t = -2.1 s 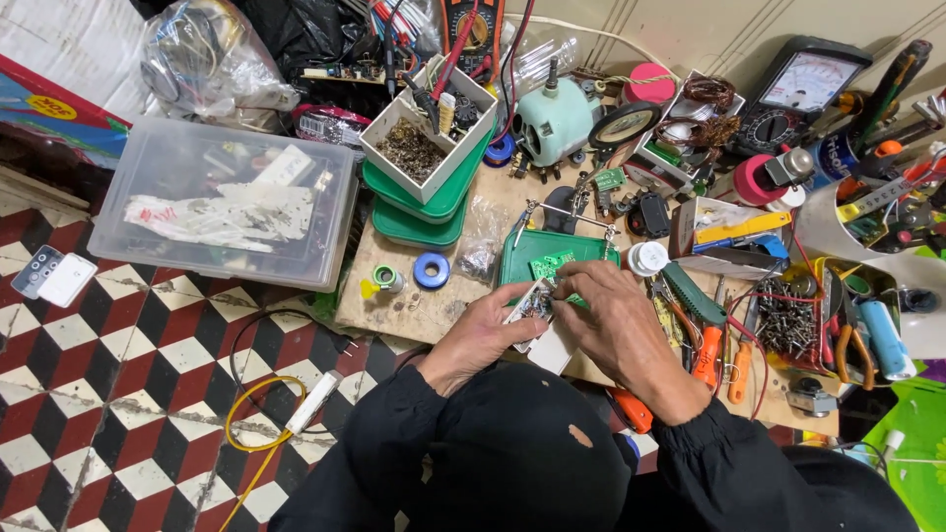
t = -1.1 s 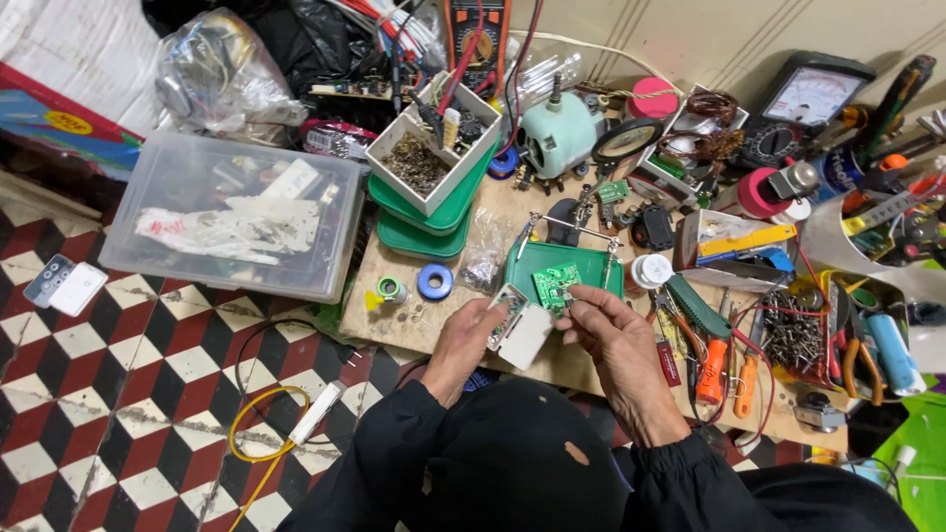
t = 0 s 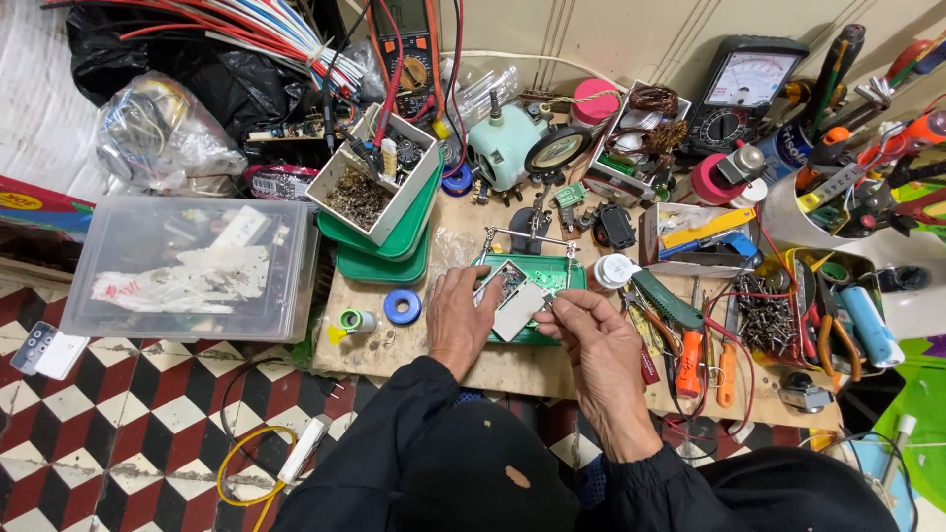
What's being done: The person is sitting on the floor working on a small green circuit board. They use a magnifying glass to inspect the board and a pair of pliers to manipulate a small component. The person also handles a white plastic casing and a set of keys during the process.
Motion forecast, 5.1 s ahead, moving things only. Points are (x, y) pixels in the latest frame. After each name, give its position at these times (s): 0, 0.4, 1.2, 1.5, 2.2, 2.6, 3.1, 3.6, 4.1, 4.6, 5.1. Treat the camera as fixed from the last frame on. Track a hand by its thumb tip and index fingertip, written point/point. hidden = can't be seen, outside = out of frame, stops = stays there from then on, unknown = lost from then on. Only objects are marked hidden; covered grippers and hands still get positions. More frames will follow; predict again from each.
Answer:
small white parts box with lid: (510, 300) (513, 296) (513, 296) (527, 278) (503, 279) (531, 271) stops
magnifying glass on helping-hands stand: (559, 152) (559, 152) (559, 152) (559, 152) (597, 108) outside (658, 157) (531, 194) (532, 191) (529, 191) (524, 199)
tiny electronic component: (548, 299) (533, 286) hidden hidden hidden hidden hidden hidden hidden hidden hidden
left hand: (498, 282)/(487, 271) (520, 283)/(531, 287) (533, 183)/(506, 127) (525, 315)/(533, 293) (555, 321)/(568, 309) (524, 153)/(520, 127) (500, 185)/(502, 161) (522, 196)/(515, 144) (529, 187)/(530, 175) (527, 190)/(527, 172) (522, 195)/(520, 159)
right hand: (559, 305)/(560, 294) (545, 301)/(545, 290) (611, 173)/(608, 163) (550, 187)/(564, 167) (561, 132)/(569, 162) outside/(837, 4) (614, 228)/(621, 271) (527, 260)/(531, 307) (523, 254)/(522, 308) (523, 254)/(521, 308) (518, 259)/(522, 316)

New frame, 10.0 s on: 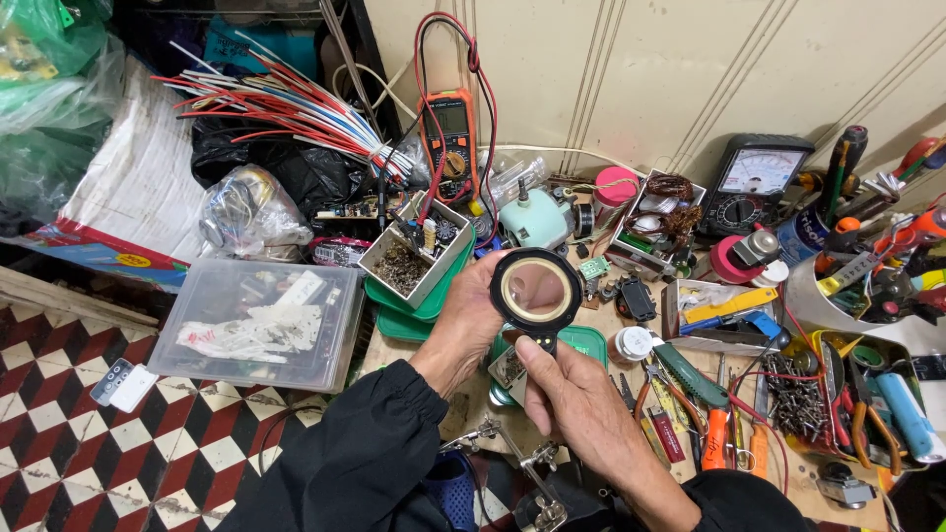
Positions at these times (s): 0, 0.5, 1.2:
magnifying glass on helping-hands stand: (535, 291) (638, 96) (587, 183)
tiny electronic component: hidden (459, 232) (438, 239)
left hand: (536, 288)/(535, 264) (460, 247)/(458, 223) (429, 252)/(439, 238)
right hand: (532, 345)/(533, 396) (574, 162)/(582, 220) (552, 220)/(562, 245)

